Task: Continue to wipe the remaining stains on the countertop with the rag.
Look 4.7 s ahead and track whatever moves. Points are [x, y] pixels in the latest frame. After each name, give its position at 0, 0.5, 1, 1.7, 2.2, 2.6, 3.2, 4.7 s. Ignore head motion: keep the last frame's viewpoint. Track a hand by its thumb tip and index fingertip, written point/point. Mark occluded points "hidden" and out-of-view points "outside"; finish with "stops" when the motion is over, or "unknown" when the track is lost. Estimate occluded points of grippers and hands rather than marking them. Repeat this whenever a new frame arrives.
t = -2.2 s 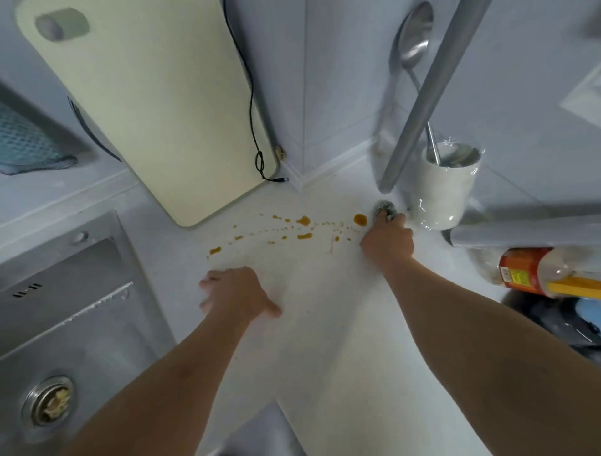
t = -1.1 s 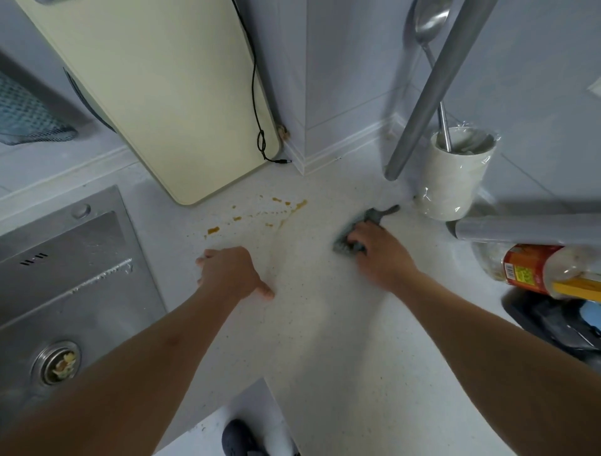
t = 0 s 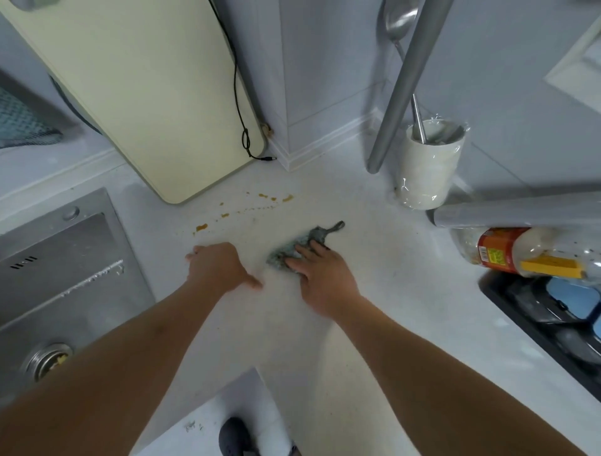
blue-green woven rag: [299, 247] [272, 247] [289, 185] [187, 238] [262, 212] [247, 229] [223, 247] [393, 249]
left hand: [272, 286]/[228, 274] [265, 289]/[222, 263] [177, 282]/[152, 221] [176, 283]/[152, 230] [177, 283]/[150, 227] [177, 282]/[151, 225] [179, 281]/[151, 227] [309, 319]/[307, 253]
right hand: [303, 278]/[288, 260] [274, 272]/[272, 250] [289, 201]/[290, 188] [197, 237]/[191, 238] [224, 225]/[247, 203] [240, 246]/[234, 229] [216, 266]/[202, 243] [374, 261]/[378, 233]

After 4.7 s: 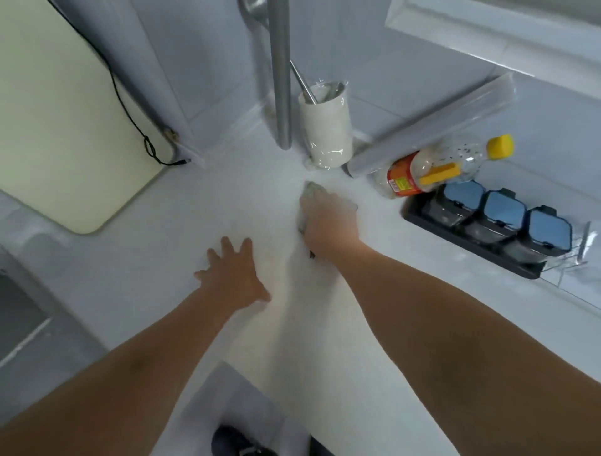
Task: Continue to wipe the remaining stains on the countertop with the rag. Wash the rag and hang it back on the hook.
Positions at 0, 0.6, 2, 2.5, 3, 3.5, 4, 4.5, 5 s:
blue-green woven rag: [324, 209] [480, 295] outside outside outside outside outside outside outside
left hand: [266, 296]/[246, 237] [318, 322]/[287, 247] outside/[430, 382] outside/[466, 446] outside/[472, 425] outside outside outside outside
right hand: [311, 224]/[307, 200] [451, 293]/[475, 276] outside/[428, 451] outside outside outside outside outside outside

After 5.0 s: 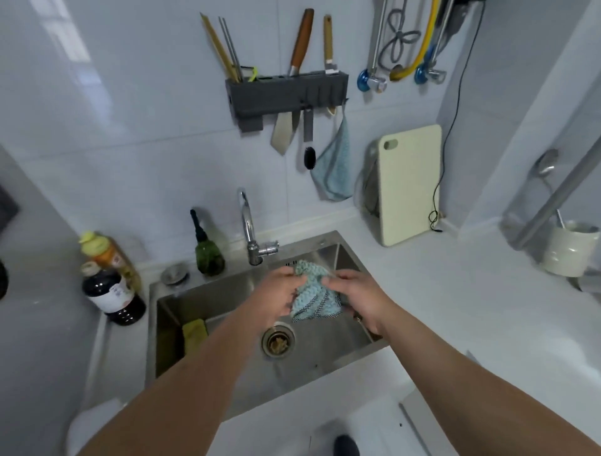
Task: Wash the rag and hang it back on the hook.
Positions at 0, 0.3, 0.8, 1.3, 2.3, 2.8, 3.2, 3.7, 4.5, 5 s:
blue-green woven rag: [314, 292] [296, 278] [243, 273] [240, 280] [239, 286] [264, 277] [245, 295] [250, 280] [259, 280] [251, 265]
left hand: [306, 278]/[308, 279] [281, 263]/[283, 269] [234, 273]/[237, 282] [233, 270]/[236, 273] [243, 269]/[244, 260] [240, 266]/[243, 269] [263, 274]/[262, 276] [228, 277]/[229, 275] [252, 268]/[257, 263] [268, 280]/[268, 279]
right hand: [322, 281]/[321, 282] [309, 268]/[306, 269] [295, 258]/[277, 248] [291, 255]/[277, 243] [243, 270]/[236, 271] [280, 260]/[282, 268] [260, 265]/[250, 262] [232, 263]/[241, 263] [267, 264]/[258, 264] [249, 258]/[247, 256]

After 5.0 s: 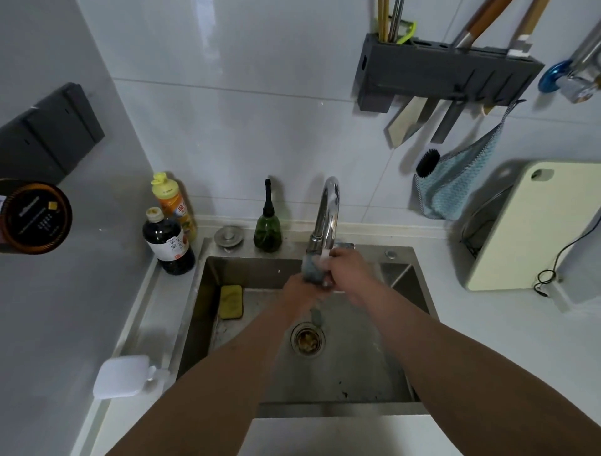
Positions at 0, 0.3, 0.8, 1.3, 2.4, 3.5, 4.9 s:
blue-green woven rag: [316, 271] [344, 273] [291, 279] [329, 273] hidden [319, 294] hidden
chrome faucet handle: [345, 246] [345, 246] [345, 246] [345, 246] [345, 246] [337, 243] [328, 245]
left hand: [328, 293]/[327, 289] [326, 288]/[331, 290] [310, 286]/[290, 276] [340, 273]/[335, 286] [303, 289]/[314, 290] [309, 289]/[315, 287] [426, 247]/[364, 234]
right hand: [317, 264]/[315, 261] [361, 266]/[361, 265] [348, 288]/[338, 283] [336, 274]/[314, 282] [313, 270]/[310, 276] [350, 233]/[340, 244] [342, 335]/[371, 280]

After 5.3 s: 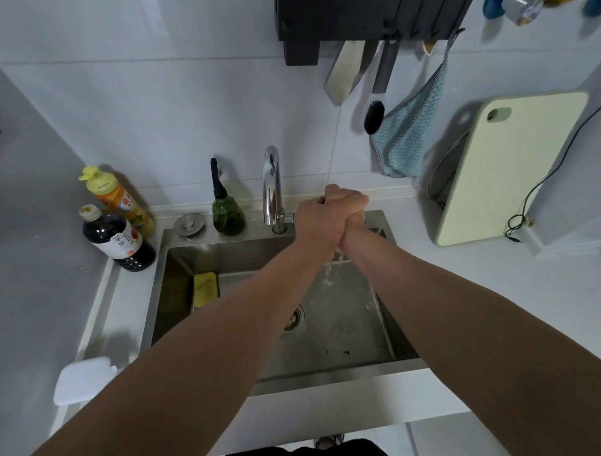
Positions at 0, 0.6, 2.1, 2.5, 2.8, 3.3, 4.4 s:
blue-green woven rag: hidden [345, 229] [339, 248] [342, 223] [346, 222] [396, 164] [412, 140]

